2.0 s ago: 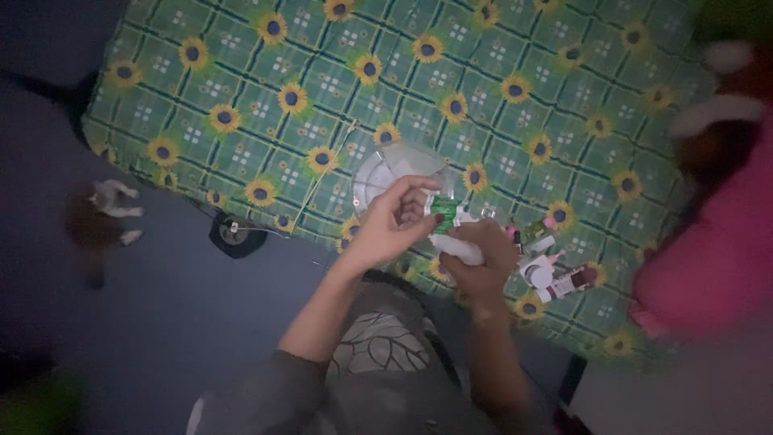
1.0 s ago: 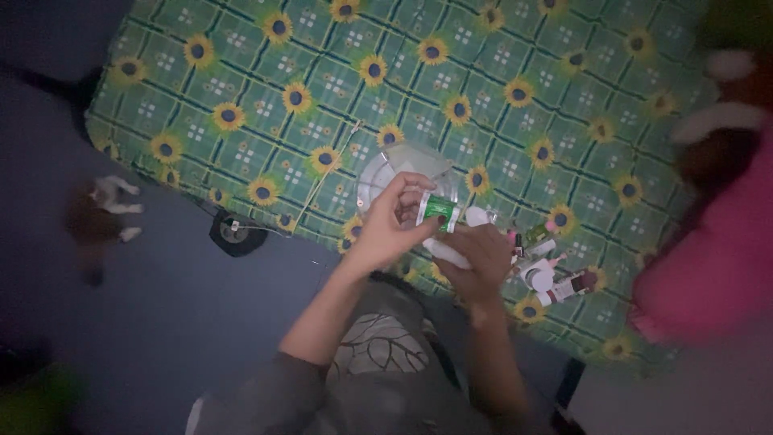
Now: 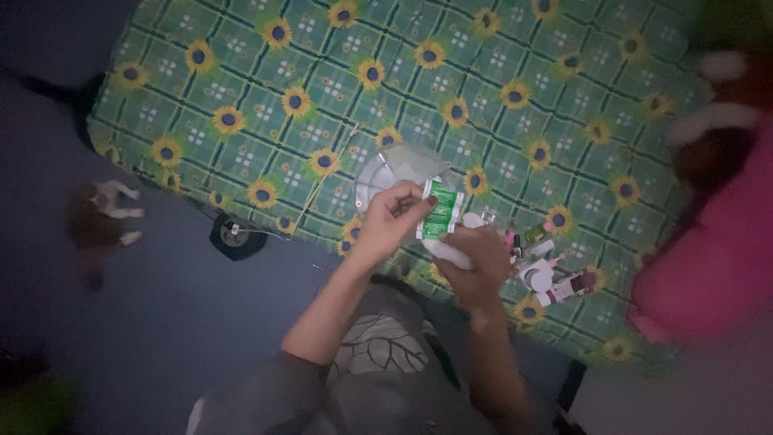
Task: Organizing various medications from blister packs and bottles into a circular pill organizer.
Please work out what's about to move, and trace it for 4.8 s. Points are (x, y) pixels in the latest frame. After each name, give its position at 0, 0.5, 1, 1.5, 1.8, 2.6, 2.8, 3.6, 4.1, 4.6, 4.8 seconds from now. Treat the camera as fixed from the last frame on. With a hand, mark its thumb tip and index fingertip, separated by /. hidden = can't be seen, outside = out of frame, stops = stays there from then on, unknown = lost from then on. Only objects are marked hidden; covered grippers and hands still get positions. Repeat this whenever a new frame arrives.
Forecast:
green and silver medicine strip: (440, 210) (438, 214) (435, 210) (443, 202) (474, 194) (496, 222) (491, 228) (477, 226) (467, 224) (468, 248) (477, 241)
white cloth: (448, 253) (447, 253) (446, 254) (453, 240) (476, 235) (491, 267) (491, 270) (495, 231) (524, 219) (501, 212) (525, 203)
left hand: (430, 206)/(431, 205) (435, 207)/(432, 204) (436, 211)/(437, 204) (403, 210)/(411, 190) (356, 198)/(360, 196) (447, 234)/(447, 236) (477, 232)/(475, 232) (469, 241)/(476, 229) (453, 224)/(449, 224) (461, 246)/(459, 239) (462, 242)/(459, 240)
right hand: (430, 255)/(447, 239) (432, 252)/(447, 240) (429, 255)/(445, 241) (444, 243)/(451, 229) (470, 230)/(482, 217) (488, 260)/(504, 247) (482, 268)/(494, 250) (496, 228)/(517, 218) (533, 213)/(554, 210) (498, 209)/(520, 204) (525, 199)/(545, 195)

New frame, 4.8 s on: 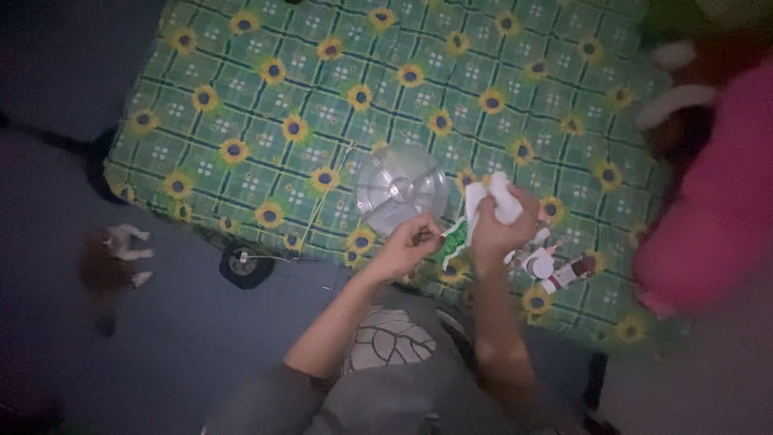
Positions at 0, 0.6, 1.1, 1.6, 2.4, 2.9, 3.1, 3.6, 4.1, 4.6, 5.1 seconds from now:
green and silver medicine strip: (454, 240) (453, 226) (453, 214) (450, 211) (447, 208) (450, 207) (452, 207) (455, 206) (482, 214) (473, 209) (456, 198)
white cloth: (493, 201) (467, 207) (492, 193) (472, 200) (506, 196) (464, 200) (471, 197) (504, 237) (500, 253) (505, 259) (491, 277)
small pill pack with yellow label: hidden hidden hidden hidden hidden hidden hidden (508, 215) (494, 231) (481, 224) (469, 217)
left hand: (441, 243)/(438, 241) (443, 224)/(443, 223) (438, 220)/(438, 220) (440, 215)/(439, 200) (435, 217)/(445, 218) (445, 225)/(451, 230) (445, 228)/(448, 235) (443, 215)/(448, 221) (481, 234)/(484, 224) (477, 231)/(479, 217) (458, 218)/(459, 204)
right hand: (492, 198)/(508, 190) (462, 204)/(480, 197) (498, 184)/(518, 177) (474, 188)/(489, 185) (507, 193)/(527, 185) (455, 201)/(473, 192) (465, 193)/(482, 186) (517, 220)/(528, 214) (504, 242)/(518, 233) (517, 247)/(530, 241) (499, 266)/(508, 243)

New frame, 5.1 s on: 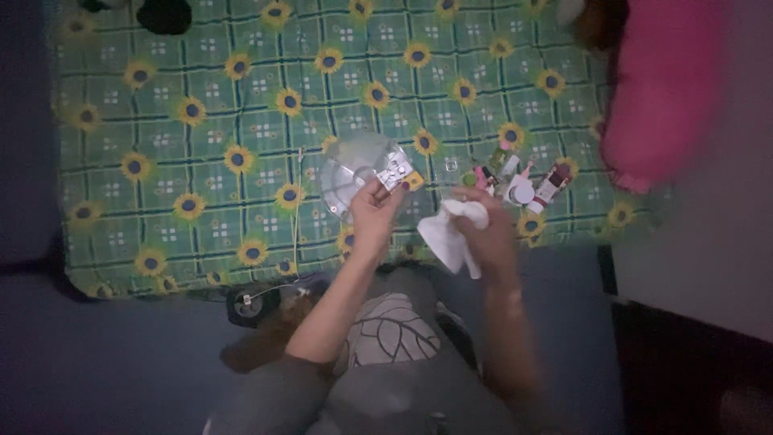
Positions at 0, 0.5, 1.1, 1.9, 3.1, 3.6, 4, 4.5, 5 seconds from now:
green and silver medicine strip: (394, 168) (410, 182) (429, 180) (422, 184) (413, 193) (417, 197) (418, 196) (392, 193) (389, 194)
white cloth: (452, 232) (457, 235) (490, 224) (447, 217) (450, 252) (452, 255) (451, 254) (451, 241) (461, 240)
small pill pack with yellow label: (413, 182) (427, 199) (442, 196) hidden (433, 208) (436, 213) (437, 213) (441, 198) (425, 204)
left hand: (402, 187)/(400, 173) (417, 200)/(416, 183) (433, 199)/(431, 181) (428, 208)/(431, 193) (423, 213)/(421, 193) (427, 215)/(426, 197) (426, 218)/(425, 196) (408, 204)/(401, 188) (431, 217)/(385, 178)
right hand: (455, 219)/(456, 194) (464, 215)/(469, 204) (504, 215)/(519, 200) (451, 205)/(456, 196) (453, 219)/(447, 214) (451, 220)/(448, 223) (453, 219)/(448, 221) (457, 207)/(456, 203) (436, 221)/(439, 213)

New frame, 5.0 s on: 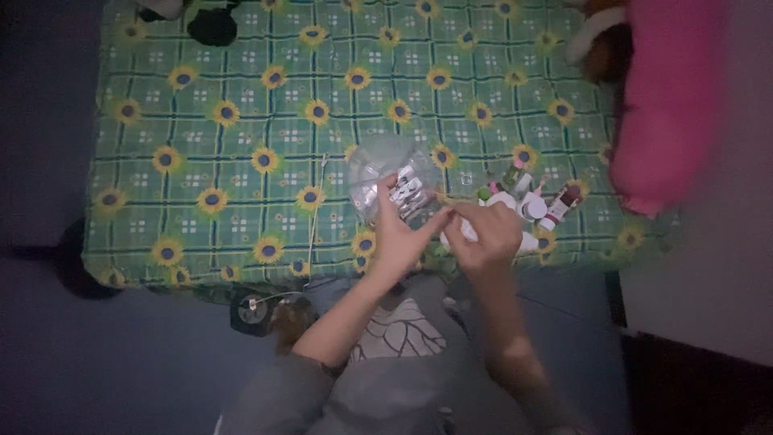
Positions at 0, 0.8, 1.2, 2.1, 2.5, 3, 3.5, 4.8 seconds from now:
white cloth: (476, 234) (478, 240) (480, 243) (466, 248) (466, 247) (463, 249) (474, 248) (478, 237)
left hand: (447, 215)/(405, 178) (423, 209)/(425, 183) (422, 207)/(435, 187) (428, 216)/(415, 186) (423, 212)/(423, 190) (423, 208)/(431, 194) (418, 203)/(431, 194) (431, 212)/(426, 186)
right hand: (453, 216)/(457, 207) (498, 228)/(493, 212) (485, 235)/(483, 221) (454, 233)/(447, 218) (456, 231)/(446, 219) (462, 234)/(453, 221) (478, 231)/(475, 224) (498, 223)/(503, 219)

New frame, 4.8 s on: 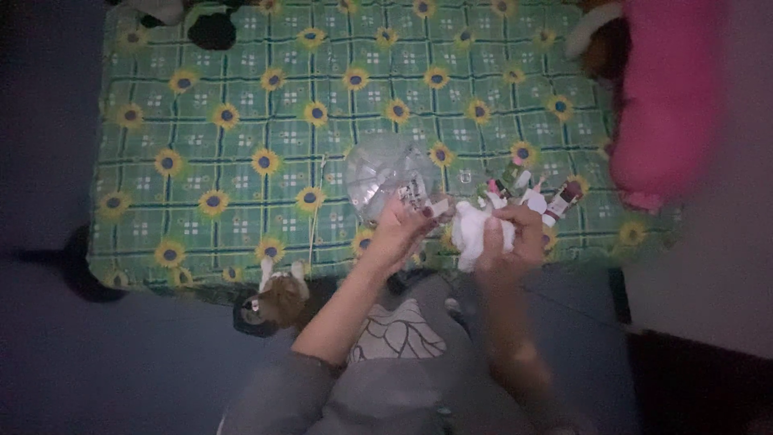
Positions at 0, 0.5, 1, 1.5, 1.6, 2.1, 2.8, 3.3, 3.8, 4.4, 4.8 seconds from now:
green and silver medicine strip: (413, 192) (419, 204) (420, 207) (407, 203) (407, 205) (400, 204) (411, 210) (414, 225) (434, 233) (438, 225) hidden
white cloth: (476, 233) (455, 240) (458, 233) (454, 228) (455, 229) (456, 228) (453, 225) (467, 239) (480, 250) (464, 249) (466, 249)
small pill pack with yellow label: (440, 208) (444, 200) (444, 204) (440, 205) (439, 206) (436, 207) (440, 220) (443, 227) (458, 234) (454, 224) (449, 235)
left hand: (429, 207)/(424, 181) (438, 222)/(417, 194) (442, 224)/(419, 201) (432, 218)/(411, 197) (434, 220)/(412, 199) (425, 214)/(405, 198) (434, 221)/(414, 204) (434, 231)/(420, 221) (452, 240)/(449, 237) (450, 226)/(446, 230) (448, 240)/(433, 233)
right hand: (496, 219)/(501, 214) (455, 214)/(462, 201) (457, 207)/(468, 201) (452, 206)/(473, 194) (455, 205)/(476, 194) (462, 201)/(477, 187) (451, 204)/(466, 195) (492, 215)/(500, 211) (501, 225)/(496, 228) (472, 225)/(467, 227) (477, 223)/(472, 229)

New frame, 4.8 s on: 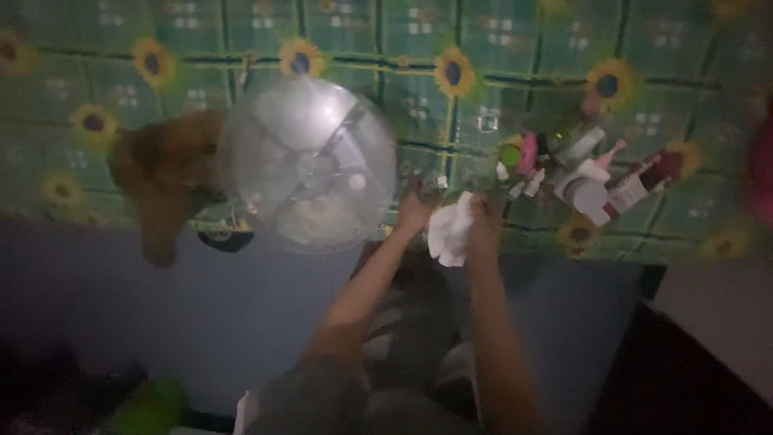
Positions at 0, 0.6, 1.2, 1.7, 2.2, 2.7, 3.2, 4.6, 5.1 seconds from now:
white cloth: (451, 231) (382, 238) (300, 235) (312, 227) (327, 217) (331, 208) (296, 226) (305, 216) (315, 217)
clear round pill organizer: (309, 167) (309, 167) (309, 167) (298, 134) (302, 121) (297, 112) (268, 122) (284, 119) (286, 121)
left hand: (437, 192)/(421, 174) (351, 238)/(352, 217) (242, 196)/(240, 178) (247, 189)/(251, 174) (277, 164)/(273, 164) (264, 157)/(265, 146) (262, 172)/(285, 164) (260, 154)/(250, 140) (254, 153)/(252, 143)
right hand: (474, 198)/(468, 198) (395, 186)/(390, 181) (272, 196)/(278, 176) (290, 182)/(292, 166) (309, 177)/(306, 175) (340, 153)/(336, 149) (279, 181)/(283, 162) (303, 165)/(310, 155) (314, 163)/(319, 157)

